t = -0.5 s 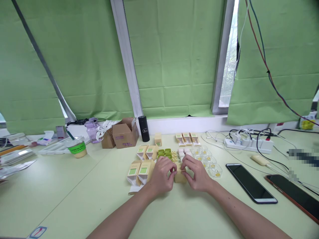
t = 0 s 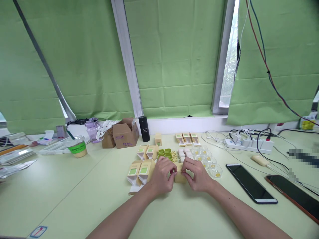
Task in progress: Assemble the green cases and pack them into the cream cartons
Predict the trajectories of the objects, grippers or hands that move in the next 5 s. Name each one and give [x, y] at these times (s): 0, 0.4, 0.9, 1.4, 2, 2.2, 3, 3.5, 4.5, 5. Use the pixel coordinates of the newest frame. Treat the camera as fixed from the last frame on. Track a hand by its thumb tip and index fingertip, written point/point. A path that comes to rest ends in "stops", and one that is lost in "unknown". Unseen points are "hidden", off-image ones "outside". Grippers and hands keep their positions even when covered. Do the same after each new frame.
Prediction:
cream carton: [180, 174] [180, 174] [180, 173] [179, 172] [180, 173] [180, 173] [174, 141] [168, 139] [166, 137] [165, 136]
left hand: [175, 173]/[175, 175] [175, 173]/[176, 176] [172, 166]/[177, 164] [168, 167]/[175, 163] [172, 169]/[177, 169] [175, 169]/[178, 165] [171, 145]/[176, 136] [172, 139]/[170, 135] [173, 148]/[170, 140] [174, 144]/[169, 136]
right hand: [186, 173]/[185, 175] [186, 173]/[186, 177] [188, 173]/[183, 163] [186, 170]/[183, 162] [189, 165]/[182, 160] [190, 163]/[184, 160] [190, 160]/[187, 161] [182, 172]/[180, 174] [180, 175]/[179, 177] [180, 175]/[178, 177]

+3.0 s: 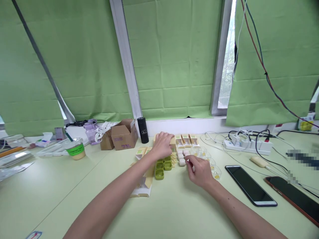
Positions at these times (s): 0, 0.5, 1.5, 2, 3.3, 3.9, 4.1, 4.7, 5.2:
cream carton: [172, 143] [167, 140] [164, 139] stops
green hinged case: [159, 171] [159, 171] [159, 171] [159, 171] [159, 171] [162, 172] [161, 171] [170, 173] [172, 168]
left hand: [170, 147]/[175, 138] [171, 141]/[169, 137] [171, 150]/[169, 142] [173, 145]/[168, 138] [159, 138]/[162, 137] [161, 176]/[159, 177] [158, 179]/[160, 181] [169, 179]/[168, 183] [170, 174]/[173, 176]
right hand: [189, 162]/[186, 163] [180, 174]/[178, 176] [179, 177]/[177, 179] [178, 178]/[177, 180] [177, 180]/[176, 182] [176, 180]/[177, 183] [176, 179]/[177, 182] [178, 178]/[175, 172] [178, 174]/[176, 165]

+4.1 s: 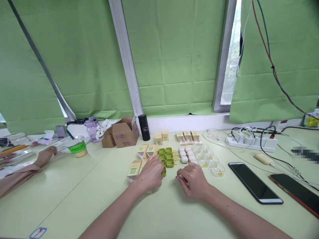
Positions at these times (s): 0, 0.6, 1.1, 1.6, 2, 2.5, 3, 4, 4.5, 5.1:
green hinged case: [163, 169] [173, 171] [175, 167] [175, 162] [176, 163] [177, 161] [182, 162] [172, 156] [168, 155] [171, 157]
left hand: [160, 176]/[162, 179] [171, 176]/[171, 181] [173, 172]/[176, 174] [170, 167]/[173, 159] [171, 168]/[174, 158] [171, 166]/[174, 154] [178, 167]/[183, 154] [173, 159]/[172, 150] [170, 158]/[170, 151] [170, 158]/[170, 152]
right hand: [179, 177]/[180, 180] [181, 176]/[177, 170] [181, 172]/[178, 163] [184, 168]/[182, 156] [184, 168]/[182, 157] [186, 160]/[183, 160] [186, 156]/[184, 160] [181, 174]/[175, 171] [183, 167]/[178, 168] [187, 158]/[182, 157]

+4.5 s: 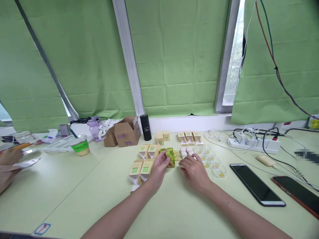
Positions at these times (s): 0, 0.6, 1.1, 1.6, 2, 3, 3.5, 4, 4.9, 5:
green hinged case: [170, 155] [173, 157] [176, 158] [176, 159] [177, 160] [180, 164] stops
small cream ring clip: hidden [185, 156] [189, 156] [187, 155] [183, 161] hidden hidden hidden [177, 165] [177, 164]
left hand: [171, 157]/[171, 151] [172, 158]/[172, 151] [173, 158]/[175, 153] [174, 158]/[176, 154] [175, 160]/[177, 155] [181, 166]/[181, 159] [182, 167]/[182, 160] [181, 167]/[182, 159] [178, 161]/[177, 162] [178, 161]/[176, 163]
right hand: [184, 167]/[179, 168] [188, 157]/[184, 157] [190, 152]/[188, 160] [187, 157]/[186, 155] [184, 161]/[183, 160] [185, 164]/[182, 165] [185, 165]/[181, 167] [185, 166]/[181, 167] [184, 168]/[181, 156] [184, 168]/[181, 156]

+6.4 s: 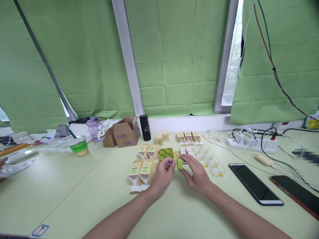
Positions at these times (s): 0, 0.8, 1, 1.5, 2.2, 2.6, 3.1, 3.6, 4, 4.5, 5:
left hand: [178, 161]/[175, 166] [177, 161]/[174, 166] [176, 161]/[174, 166] [172, 159]/[170, 161] [179, 168]/[178, 157] [178, 168]/[177, 157] [177, 167]/[177, 158] [177, 167]/[177, 157] [177, 166]/[176, 157] [178, 166]/[176, 156] [174, 161]/[174, 154]
right hand: [183, 169]/[179, 158] [183, 168]/[180, 157] [184, 168]/[180, 157] [186, 166]/[181, 154] [183, 168]/[179, 164] [183, 168]/[178, 165] [183, 168]/[176, 163] [183, 168]/[177, 164] [183, 167]/[176, 164] [183, 167]/[176, 161] [185, 164]/[180, 156]

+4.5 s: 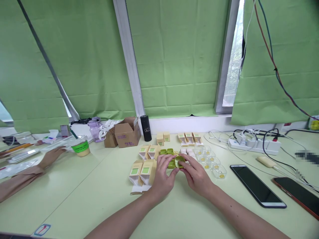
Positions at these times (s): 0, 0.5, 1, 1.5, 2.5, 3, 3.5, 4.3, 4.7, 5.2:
green hinged case: [176, 162] [177, 159] [179, 161] [175, 162] [172, 157] [171, 157] [172, 158] [173, 158] [172, 159] [173, 162]
small cream ring clip: hidden [179, 165] [179, 163] [173, 162] [168, 159] [166, 159] hidden hidden hidden hidden
white earbud case: hidden hidden hidden hidden [194, 164] [186, 158] [188, 162] [186, 162] [186, 161] [184, 160]
left hand: [178, 167]/[177, 157] [174, 162]/[175, 155] [177, 168]/[178, 155] [177, 167]/[177, 156] [176, 162]/[171, 152] [175, 163]/[170, 152] [177, 164]/[171, 153] [177, 164]/[172, 154] [177, 165]/[172, 154] [178, 167]/[174, 156]
right hand: [184, 168]/[177, 162] [186, 164]/[181, 157] [185, 162]/[182, 162] [189, 158]/[185, 159] [199, 167]/[196, 162] [186, 159]/[187, 157] [186, 160]/[184, 159] [182, 167]/[184, 159] [184, 165]/[184, 158] [183, 159]/[181, 158]

